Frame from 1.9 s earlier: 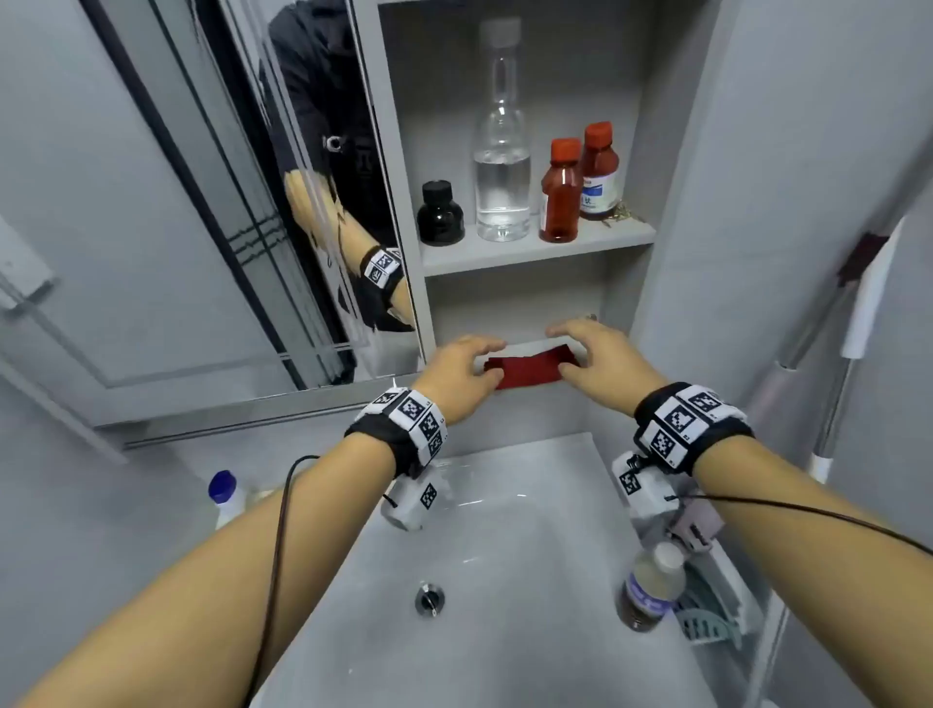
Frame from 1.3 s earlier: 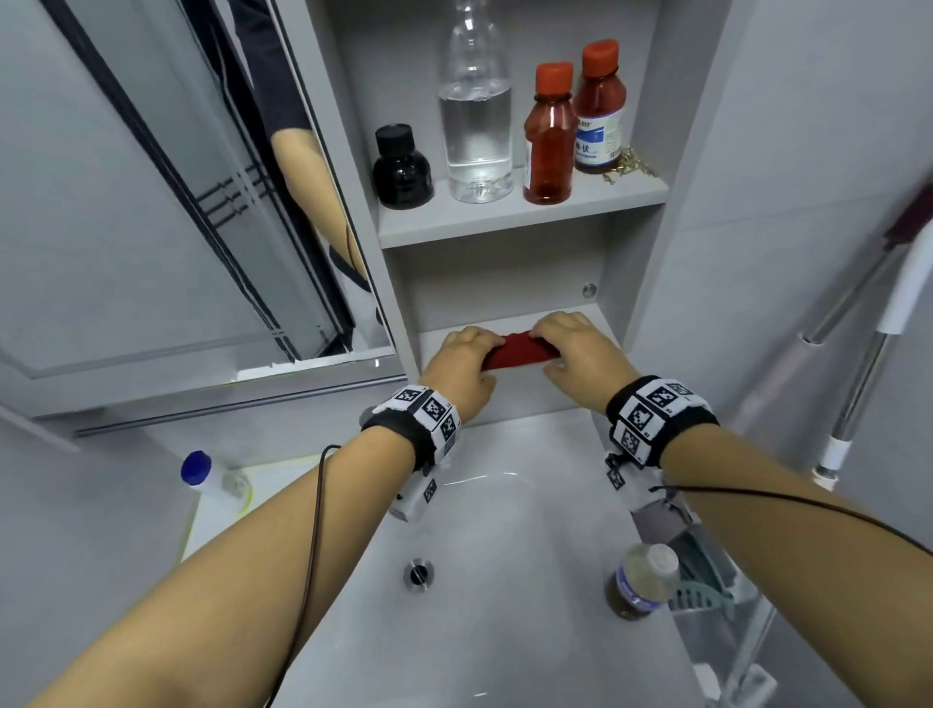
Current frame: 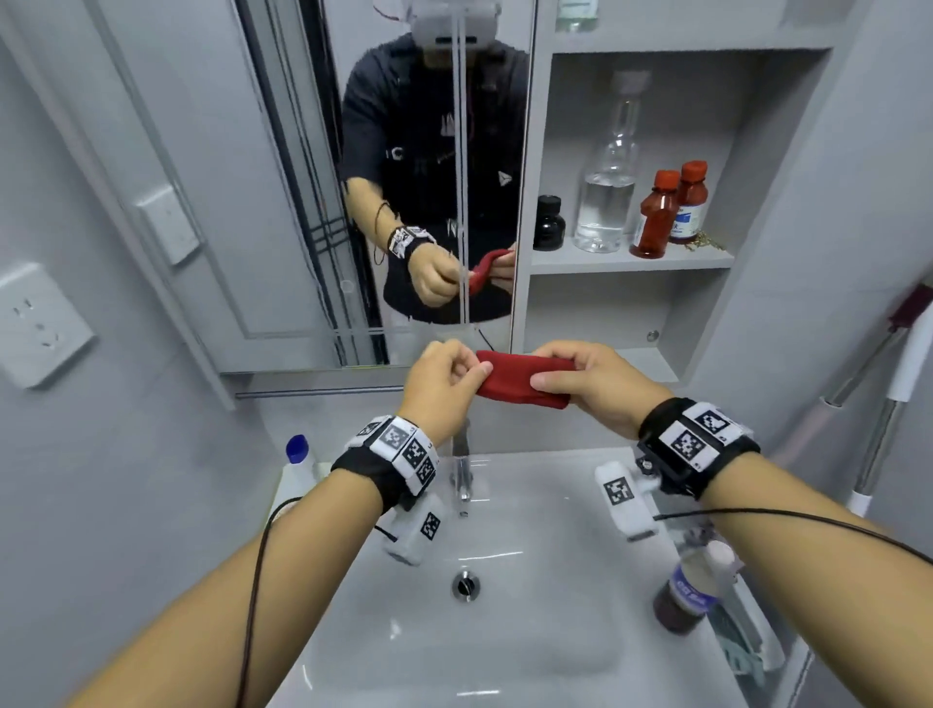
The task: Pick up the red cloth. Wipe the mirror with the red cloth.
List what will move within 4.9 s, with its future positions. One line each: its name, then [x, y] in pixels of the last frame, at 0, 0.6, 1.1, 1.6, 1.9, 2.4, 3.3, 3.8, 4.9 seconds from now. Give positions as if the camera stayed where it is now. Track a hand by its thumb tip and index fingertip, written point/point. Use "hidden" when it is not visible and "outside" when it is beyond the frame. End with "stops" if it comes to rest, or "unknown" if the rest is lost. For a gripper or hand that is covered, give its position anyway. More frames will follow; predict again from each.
red cloth: [520, 378] [389, 374] [326, 326] [254, 188] outside outside outside outside outside
left hand: [485, 364]/[478, 372] [374, 369]/[377, 377] [308, 293]/[339, 321] [201, 152]/[256, 215] outside/[120, 47] outside [16, 62]/outside [22, 75]/outside [46, 93]/outside
right hand: [532, 385]/[525, 375] [389, 374]/[413, 346] [314, 366]/[322, 315] [259, 207]/[238, 172] outside outside outside outside outside

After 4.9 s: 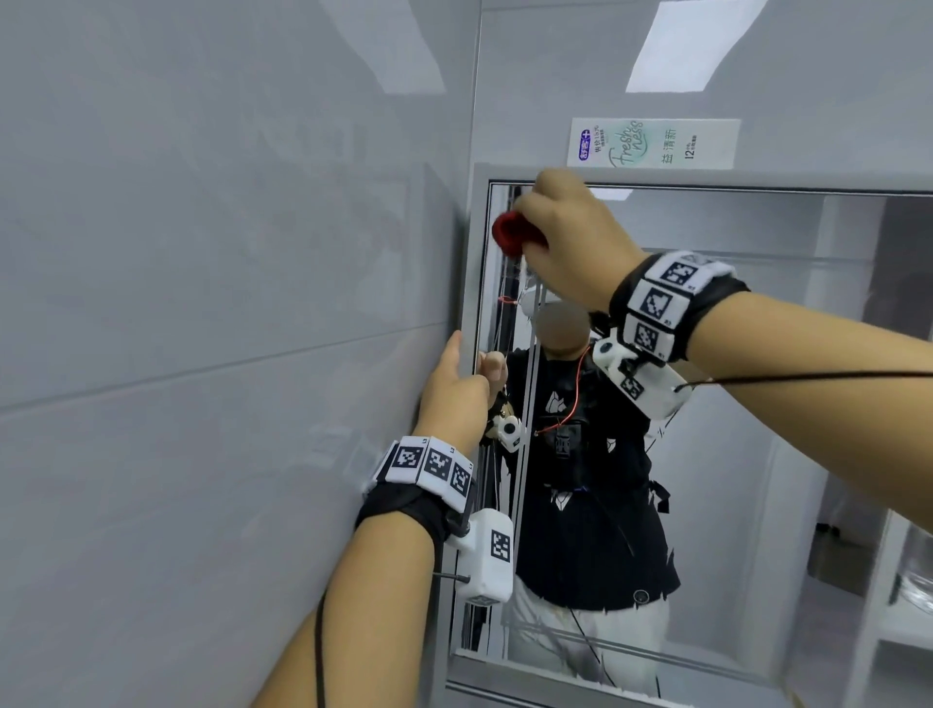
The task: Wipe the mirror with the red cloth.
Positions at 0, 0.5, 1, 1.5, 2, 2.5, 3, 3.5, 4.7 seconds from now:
red cloth: [515, 232] [529, 253] [545, 221] [559, 208] [565, 237] [572, 264] [580, 216] [599, 190] [647, 172]
right hand: [538, 233]/[531, 218] [554, 250]/[541, 232] [570, 225]/[556, 205] [586, 211]/[578, 190] [587, 244]/[579, 224] [598, 265]/[582, 244] [606, 222]/[599, 206] [627, 196]/[624, 184] [675, 181]/[665, 166]

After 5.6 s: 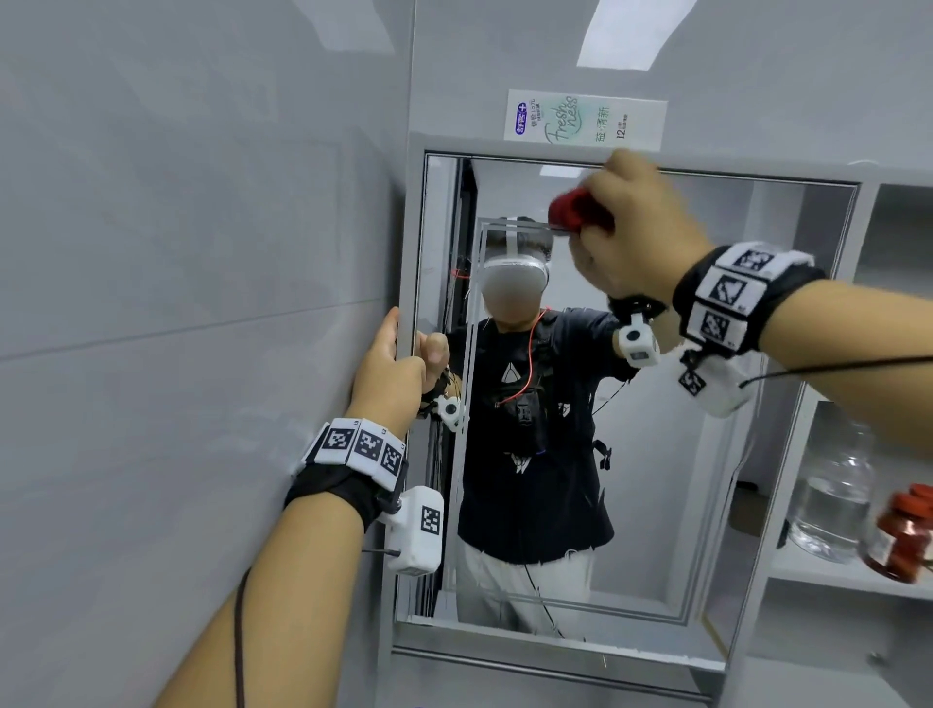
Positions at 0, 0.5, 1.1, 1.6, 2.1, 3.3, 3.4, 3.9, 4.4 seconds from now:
red cloth: [579, 210] [587, 238] [607, 179] [610, 219] [627, 215] [660, 202] [677, 164] [663, 207] [659, 252]
left hand: [410, 386]/[397, 318] [412, 385]/[399, 319] [412, 387]/[400, 318] [411, 386]/[399, 319] [413, 384]/[406, 311] [409, 383]/[395, 313] [410, 383]/[395, 311] [411, 387]/[401, 319] [408, 387]/[423, 325]
right hand: [594, 225]/[592, 206] [605, 252]/[602, 231] [632, 186]/[632, 171] [627, 229]/[626, 215] [644, 227]/[640, 206] [682, 209]/[681, 187] [707, 169]/[705, 151] [686, 219]/[686, 205] [678, 265]/[679, 238]

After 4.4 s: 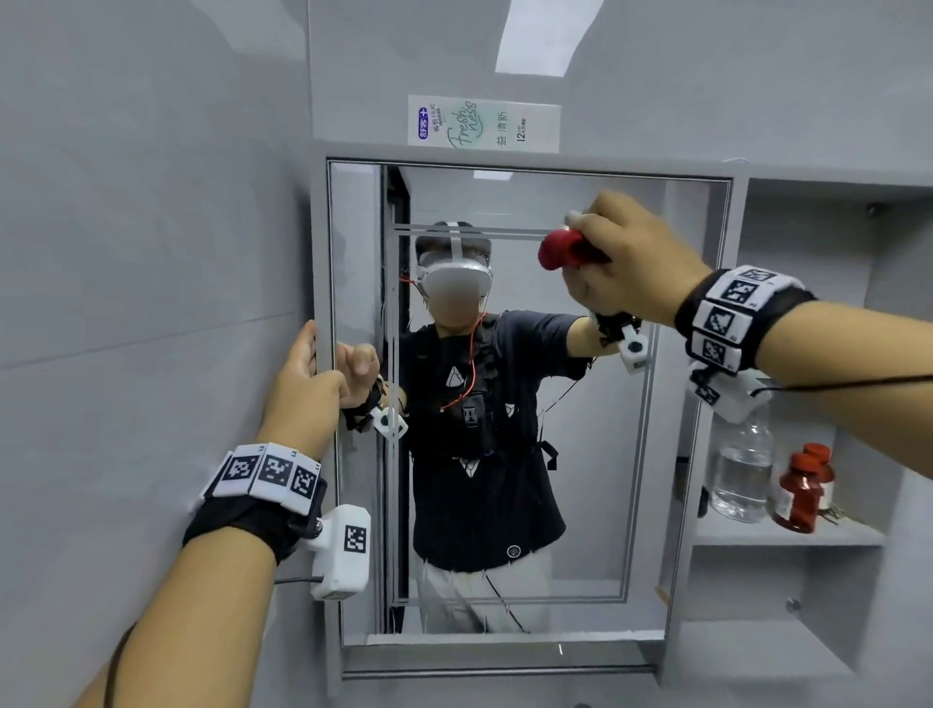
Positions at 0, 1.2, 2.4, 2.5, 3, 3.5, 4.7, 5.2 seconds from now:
red cloth: [567, 250] [587, 248] [609, 245] [615, 235] [644, 178] [657, 174] [674, 178] [687, 183]
left hand: [331, 402]/[340, 336] [332, 399]/[313, 330] stops
right hand: [584, 261]/[583, 235] [603, 257]/[600, 230] [633, 252]/[625, 227] [641, 240]/[633, 212] [677, 187]/[668, 164] [690, 185]/[682, 165] [700, 191]/[697, 168] [710, 201]/[710, 179]

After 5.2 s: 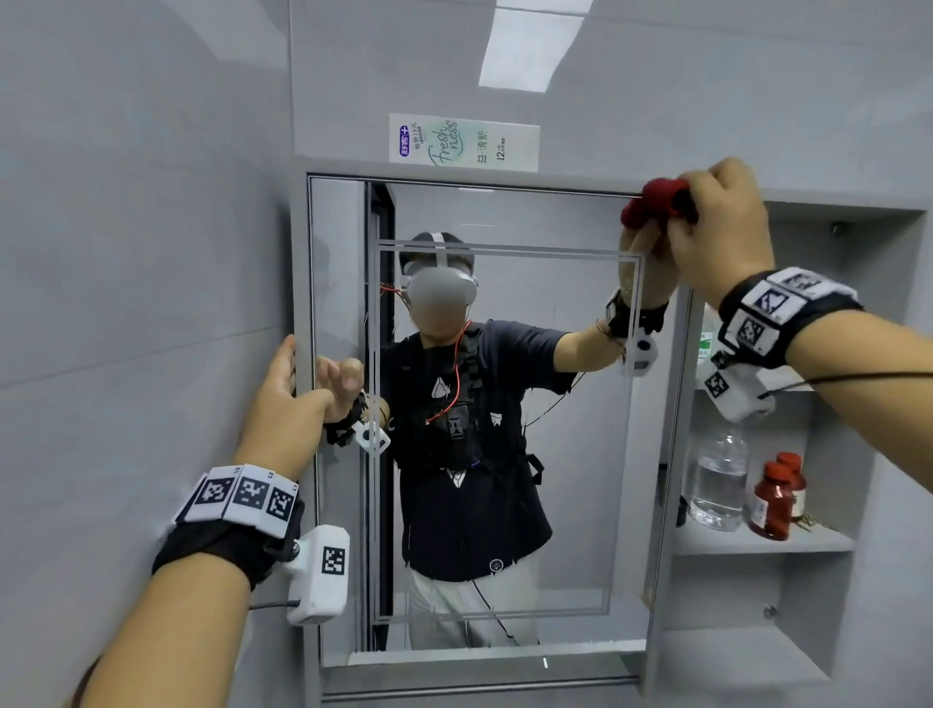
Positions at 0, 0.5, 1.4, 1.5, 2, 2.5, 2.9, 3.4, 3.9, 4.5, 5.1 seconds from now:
red cloth: [660, 201] [670, 231] [655, 304] [661, 282] [672, 241] [656, 257] [642, 250] [614, 303] [612, 281] [603, 269] [597, 259]
right hand: [682, 219]/[682, 199] [696, 248]/[694, 223] [673, 319]/[667, 282] [677, 295]/[673, 260] [698, 260]/[695, 228] [680, 278]/[671, 247] [665, 269]/[658, 242] [639, 319]/[627, 282] [636, 291]/[628, 261] [625, 286]/[618, 258] [615, 267]/[611, 246]

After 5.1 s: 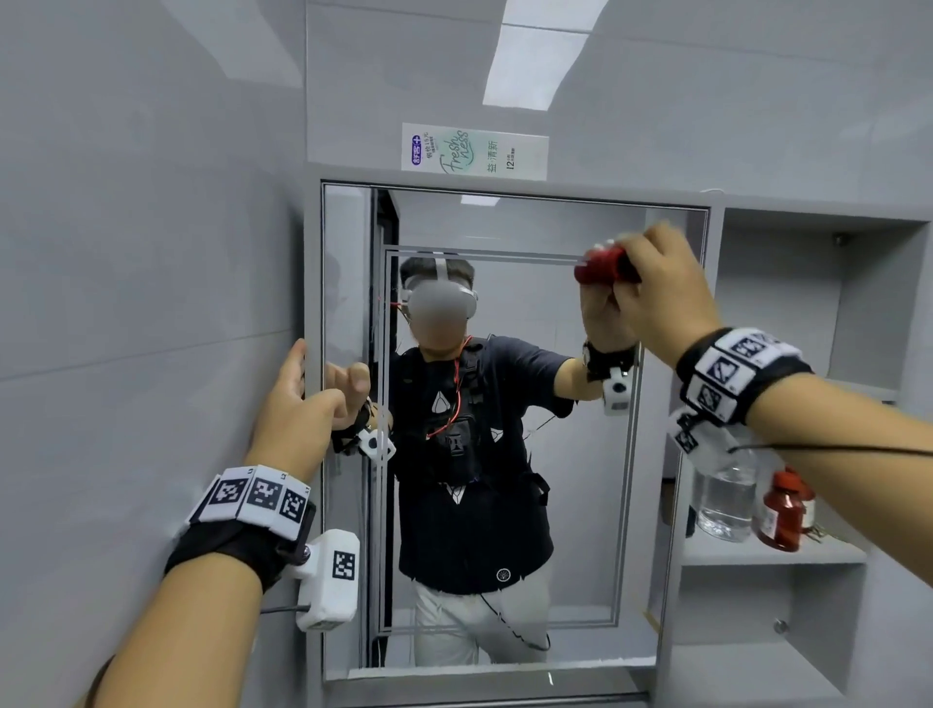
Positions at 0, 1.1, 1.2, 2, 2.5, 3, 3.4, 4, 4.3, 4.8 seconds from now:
red cloth: [605, 266] [569, 304] [575, 273] [568, 276] [555, 252] [537, 296] [530, 300] [530, 241] [510, 289] [513, 244]
right hand: [623, 273]/[619, 252] [574, 307]/[578, 286] [588, 274]/[585, 258] [580, 278]/[578, 258] [572, 262]/[565, 239] [549, 303]/[545, 284] [538, 302]/[533, 286] [545, 256]/[536, 235] [519, 293]/[514, 275] [530, 257]/[521, 239]

